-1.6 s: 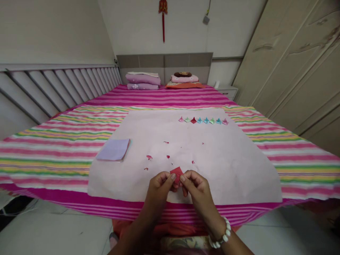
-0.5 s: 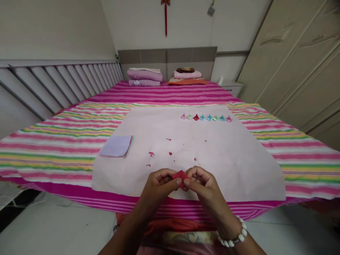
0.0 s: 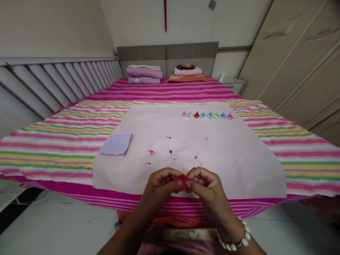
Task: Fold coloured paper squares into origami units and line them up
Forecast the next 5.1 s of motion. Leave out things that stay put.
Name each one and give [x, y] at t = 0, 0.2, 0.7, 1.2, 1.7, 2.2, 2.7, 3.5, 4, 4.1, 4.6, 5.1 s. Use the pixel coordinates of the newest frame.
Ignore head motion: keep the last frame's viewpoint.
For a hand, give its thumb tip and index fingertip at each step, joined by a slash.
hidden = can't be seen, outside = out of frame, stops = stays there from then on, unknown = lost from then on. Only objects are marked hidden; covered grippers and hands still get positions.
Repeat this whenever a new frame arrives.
red origami unit: [182, 181] [184, 184] [186, 180] [184, 177] [186, 175] [184, 175] [184, 177] [184, 176] [181, 178] [180, 177] [182, 168] [189, 152]
left hand: [185, 181]/[185, 179] [185, 180]/[187, 182] [188, 182]/[182, 182] [187, 180]/[179, 176] [181, 178]/[179, 171] [179, 175]/[177, 177] [179, 173]/[179, 175] [181, 174]/[171, 177] [181, 170]/[180, 179] [180, 169]/[179, 179] [183, 159]/[179, 169] [181, 149]/[182, 151]
right hand: [184, 181]/[187, 182] [187, 181]/[190, 181] [188, 181]/[189, 177] [187, 179]/[186, 177] [191, 176]/[190, 176] [192, 178]/[188, 176] [188, 179]/[186, 177] [186, 176]/[185, 181] [183, 176]/[183, 180] [183, 175]/[182, 180] [185, 164]/[188, 173] [191, 150]/[195, 156]

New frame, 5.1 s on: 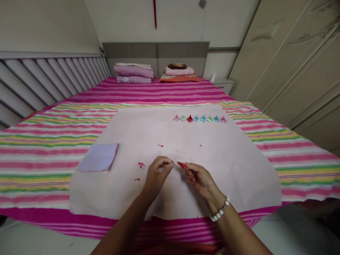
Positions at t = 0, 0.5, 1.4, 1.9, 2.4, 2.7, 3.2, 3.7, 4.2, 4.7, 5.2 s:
red origami unit: [183, 166] [183, 155] [177, 153] [178, 152] [179, 152] [179, 153] [178, 152] [169, 119] stops
left hand: [174, 164]/[175, 165] [179, 154]/[184, 155] [173, 152]/[175, 153] [175, 151]/[175, 152] [172, 155]/[179, 152] [174, 155]/[178, 153] [172, 155]/[175, 158] [167, 122]/[168, 124] [171, 119]/[169, 117] [153, 128]/[154, 129] [109, 160]/[106, 157]
right hand: [185, 163]/[189, 170] [183, 149]/[186, 158] [182, 152]/[180, 153] [184, 153]/[181, 153] [185, 153]/[180, 152] [184, 154]/[180, 151] [184, 154]/[180, 149] [184, 153]/[183, 147] [184, 153]/[182, 148] [184, 153]/[182, 149] [183, 153]/[181, 150]

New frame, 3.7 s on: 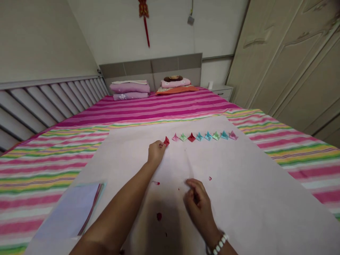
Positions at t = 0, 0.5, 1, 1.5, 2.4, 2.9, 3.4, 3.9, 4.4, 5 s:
lavender paper square: [68, 210] [68, 210] [68, 210] [68, 210] [68, 210] [69, 208] [64, 213] [62, 213] outside outside
left hand: [164, 145]/[165, 147] [169, 139]/[167, 136] [146, 157]/[147, 158] [85, 214]/[83, 206] [94, 212]/[82, 205] [85, 210]/[84, 205] [91, 218]/[83, 216] [82, 218]/[79, 220] outside outside
right hand: [189, 192]/[186, 183] [189, 192]/[185, 185] [189, 191]/[185, 185] [188, 193]/[185, 187] [187, 193]/[184, 189] [188, 193]/[185, 189] [187, 193]/[184, 190] [187, 193]/[184, 190] [186, 194]/[184, 190] [169, 231]/[168, 196]

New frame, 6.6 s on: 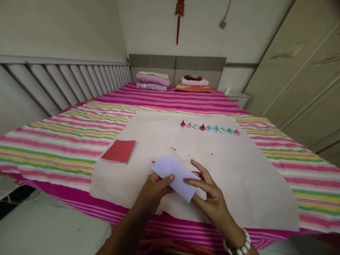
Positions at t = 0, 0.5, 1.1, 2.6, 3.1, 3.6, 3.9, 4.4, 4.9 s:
lavender paper square: [176, 176] [177, 172] [186, 184] [184, 190] [186, 194] [188, 195] [188, 193] [186, 190] [180, 193]
left hand: [176, 174]/[177, 170] [184, 181]/[184, 180] [182, 184]/[178, 171] [179, 180]/[176, 190] [181, 183]/[177, 194] [183, 184]/[179, 194] [182, 183]/[176, 192] [184, 183]/[183, 180] [178, 190]/[182, 178]
right hand: [191, 191]/[186, 181] [186, 183]/[191, 190] [188, 178]/[185, 173] [191, 176]/[187, 180] [192, 175]/[190, 183] [192, 174]/[192, 183] [188, 182]/[188, 177] [184, 184]/[180, 182] [185, 187]/[178, 179]

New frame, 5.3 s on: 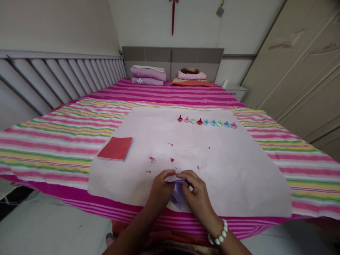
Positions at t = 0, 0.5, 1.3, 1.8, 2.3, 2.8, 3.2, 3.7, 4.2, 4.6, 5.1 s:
lavender paper square: [177, 189] [178, 186] [174, 179] [179, 185] [180, 192] [176, 185] [177, 184] [176, 187] [176, 187] [174, 193] [181, 192]
left hand: [175, 184]/[176, 173] [176, 180]/[179, 172] [175, 176]/[177, 176] [176, 183]/[181, 172] [174, 185]/[176, 171] [170, 189]/[173, 170] [171, 188]/[173, 178] [173, 186]/[173, 174] [169, 179]/[173, 169] [173, 181]/[168, 166] [181, 189]/[177, 171]
right hand: [184, 182]/[174, 175] [182, 181]/[175, 173] [174, 184]/[173, 181] [183, 182]/[176, 180] [185, 182]/[181, 180] [186, 189]/[176, 179] [185, 190]/[178, 177] [184, 186]/[175, 180] [187, 190]/[175, 179] [187, 195]/[178, 176] [186, 177]/[188, 181]

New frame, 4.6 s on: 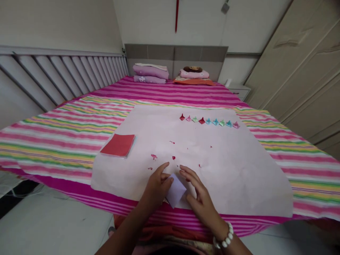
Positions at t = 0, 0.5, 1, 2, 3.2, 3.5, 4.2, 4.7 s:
lavender paper square: [175, 190] [183, 188] [177, 175] [185, 173] [181, 178] [180, 177] [181, 179] [184, 174]
left hand: [174, 178]/[170, 164] [183, 186]/[179, 168] [180, 175]/[174, 160] [177, 181]/[179, 180] [178, 180]/[185, 179] [172, 184]/[184, 183] [177, 172]/[169, 157] [184, 178]/[176, 164]
right hand: [188, 192]/[179, 174] [188, 174]/[189, 179] [185, 180]/[187, 184] [184, 180]/[184, 181] [185, 178]/[183, 185] [191, 178]/[184, 182] [182, 179]/[184, 184] [184, 174]/[183, 175]

